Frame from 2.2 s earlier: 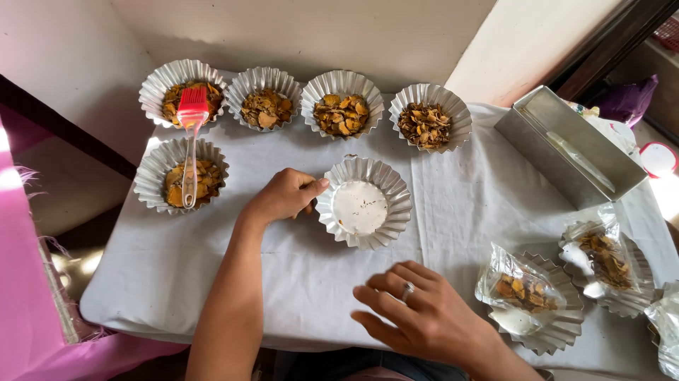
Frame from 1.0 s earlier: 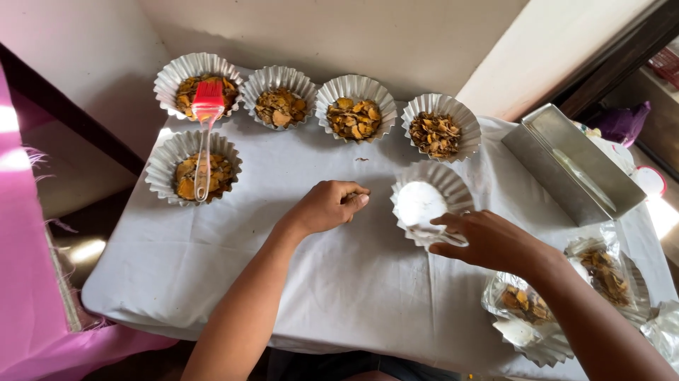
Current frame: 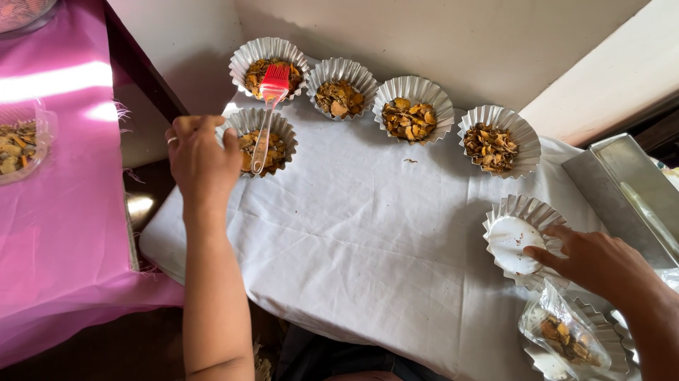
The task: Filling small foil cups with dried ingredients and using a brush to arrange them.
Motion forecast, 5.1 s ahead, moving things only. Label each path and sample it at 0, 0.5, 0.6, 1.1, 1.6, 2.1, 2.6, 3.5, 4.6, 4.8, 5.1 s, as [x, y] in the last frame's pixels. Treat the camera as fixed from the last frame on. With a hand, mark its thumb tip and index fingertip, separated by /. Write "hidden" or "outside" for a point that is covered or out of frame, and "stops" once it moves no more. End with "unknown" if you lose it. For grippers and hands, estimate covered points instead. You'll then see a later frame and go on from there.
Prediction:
fluted foil cup with a shiny white base: [526, 240] [529, 240] [529, 239] [534, 232] [504, 219] [461, 207] stops
fluted foil cup of dried slices: [256, 142] [266, 170] [272, 184] [338, 217] [368, 178] [365, 167] stops
red silicone brush with clear handle: [266, 116] [266, 116] [266, 116] [266, 116] [266, 116] [266, 116] [266, 116] [266, 116] [286, 116] [286, 115] [277, 113]
left hand: [229, 131]/[222, 122] [232, 178]/[227, 151] [235, 191]/[234, 162] [300, 217]/[307, 183] [346, 189]/[339, 172] [344, 182]/[328, 162] [336, 180]/[332, 163] [290, 124]/[271, 115] [292, 129]/[278, 114] [291, 129]/[279, 113] [276, 124]/[272, 103]
right hand: [528, 252]/[547, 240] [518, 254]/[532, 232] [511, 251]/[523, 232] [478, 250]/[483, 240] [464, 232]/[457, 230] [461, 239]/[466, 224] [629, 213]/[637, 215] [445, 277]/[444, 241] [536, 367]/[512, 337] [534, 375]/[518, 345] [474, 356]/[472, 326]

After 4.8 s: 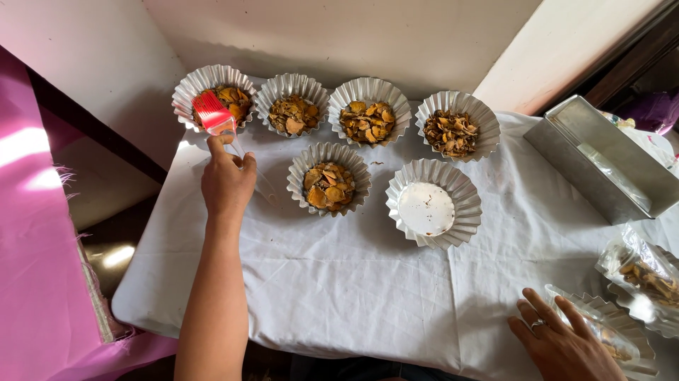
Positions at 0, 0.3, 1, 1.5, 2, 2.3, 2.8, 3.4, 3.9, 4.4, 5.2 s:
fluted foil cup with a shiny white base: [433, 203] [433, 203] [433, 203] [433, 203] [410, 202] stops
red silicone brush with clear handle: [234, 147] [224, 148] [319, 272] [264, 133] [277, 132] [264, 129] [228, 133] [303, 208] [287, 188] [257, 172] [263, 171]
round brown dried slice: hidden hidden hidden hidden hidden hidden hidden [372, 170] [397, 176] hidden hidden
left hand: [247, 157]/[232, 143] [229, 156]/[220, 136] [334, 249]/[360, 264] [291, 149]/[297, 159] [291, 145]/[294, 162] [281, 143]/[281, 163] [261, 141]/[261, 136] [339, 198]/[327, 192] [322, 176]/[315, 170] [292, 157]/[283, 151] [295, 158]/[285, 152]
right hand: [535, 348]/[516, 322] [471, 348]/[463, 320] [386, 249]/[388, 228] [397, 196]/[408, 169] [427, 196]/[444, 186] [426, 186]/[440, 166] [313, 201]/[319, 193] [378, 187]/[384, 171] [401, 179]/[405, 160] [342, 194]/[341, 194] [327, 196]/[332, 188]

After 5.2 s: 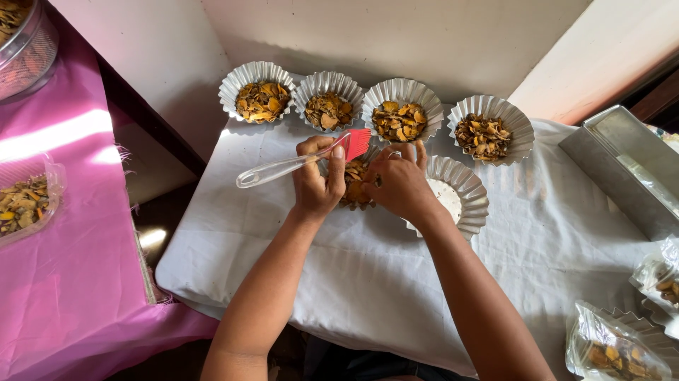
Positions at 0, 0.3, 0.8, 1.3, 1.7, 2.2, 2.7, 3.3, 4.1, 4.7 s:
red silicone brush with clear handle: [308, 159] [301, 157] [298, 162] [321, 189] [348, 188] [354, 192] [303, 136] [322, 143] [319, 145] [321, 180]
yellow-orange dried slice: hidden [366, 168] [415, 156] [462, 167] [468, 166] [486, 160] [493, 211] [493, 211] [493, 211] hidden
left hand: [338, 149]/[329, 142] [332, 146]/[323, 139] [331, 154]/[325, 148] [352, 181]/[343, 175] [387, 191]/[379, 185] [394, 196]/[389, 189] [334, 133]/[328, 134] [354, 145]/[350, 143] [350, 143]/[346, 143] [357, 170]/[354, 169]
right hand: [361, 190]/[366, 182] [371, 169]/[375, 165] [404, 159]/[406, 157] [438, 172]/[435, 172] [447, 170]/[442, 167] [456, 164]/[456, 163] [457, 185]/[463, 184] [496, 178]/[500, 178] [393, 200]/[382, 190] [468, 174]/[476, 145]

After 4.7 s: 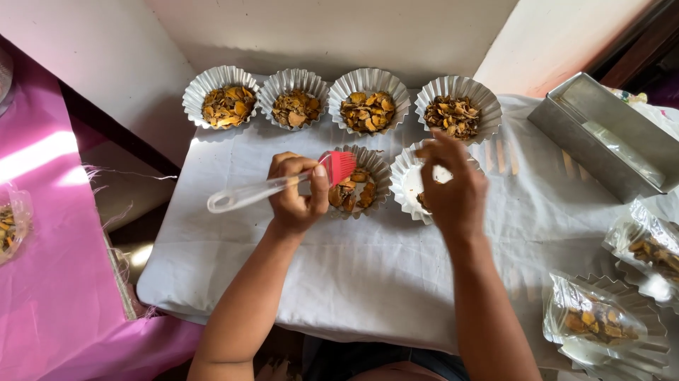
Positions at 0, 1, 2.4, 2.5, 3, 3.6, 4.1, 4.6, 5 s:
red silicone brush with clear handle: [284, 182] [276, 155] [320, 187] [302, 179] [279, 174] [283, 172] [294, 182] [273, 160] [268, 157]
dark yellow dried slice: hidden hidden [387, 167] [416, 159] [444, 174] stops
left hand: [319, 168]/[317, 167] [308, 151]/[307, 149] [344, 175]/[342, 170] [329, 166]/[328, 162] [311, 155]/[307, 151] [314, 157]/[310, 153] [326, 171]/[325, 168] [308, 153]/[308, 154] [303, 149]/[303, 150]
right hand: [429, 160]/[431, 132] [331, 204]/[337, 198] [387, 168]/[391, 161] [417, 164]/[419, 154] [347, 195]/[352, 199] [364, 188]/[357, 183] [374, 182]/[374, 175] [431, 181]/[434, 179] [339, 212]/[344, 191]

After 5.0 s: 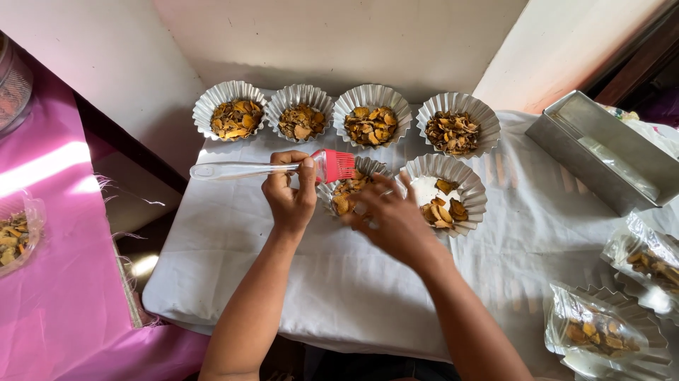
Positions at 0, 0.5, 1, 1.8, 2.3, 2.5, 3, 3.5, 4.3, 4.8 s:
red silicone brush with clear handle: [276, 168] [284, 169] [275, 177] [297, 190] [288, 182] [288, 184] [290, 180] [286, 182] [295, 179] [291, 177]
broad orange dried slice: hidden hidden [363, 190] [417, 163] hidden hidden hidden hidden hidden hidden
left hand: [310, 161]/[309, 162] [318, 163]/[316, 164] [311, 166]/[311, 166] [328, 179]/[327, 175] [318, 169]/[317, 165] [318, 169]/[317, 167] [320, 167]/[319, 164] [321, 172]/[322, 170] stops
right hand: [343, 222]/[348, 202] [361, 212]/[358, 209] [372, 192]/[373, 177] [421, 162]/[430, 157] [362, 209]/[359, 190] [370, 217]/[363, 192] [368, 201]/[366, 196] [381, 179]/[381, 173] [392, 169]/[401, 164] [393, 178]/[399, 170]

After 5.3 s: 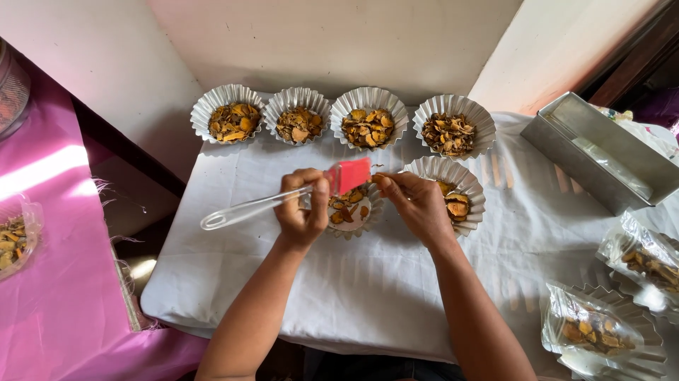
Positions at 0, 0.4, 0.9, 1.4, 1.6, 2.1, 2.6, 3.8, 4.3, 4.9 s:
fluted foil cup of dried slices: [349, 201] [349, 201] [349, 201] [352, 191] [354, 195] [360, 196] [365, 199] stops
red silicone brush with clear handle: [290, 195] [296, 175] [297, 171] [278, 161] [287, 164] [292, 163] [293, 164] [308, 180] [340, 185] [321, 181]
left hand: [325, 185]/[323, 181] [325, 165]/[323, 163] [324, 163]/[325, 162] [292, 148]/[294, 149] [305, 152]/[307, 154] [312, 154]/[314, 155] [313, 155]/[314, 154] [334, 174]/[333, 174] [359, 188]/[356, 189] [348, 178]/[348, 180]
right hand: [382, 179]/[378, 178] [435, 182]/[436, 187] [399, 217]/[409, 204] [367, 201]/[364, 194] [359, 208]/[357, 197] [365, 222]/[359, 212] [366, 208]/[359, 199] [436, 191]/[450, 191] [377, 201]/[376, 187] [379, 187]/[377, 185]

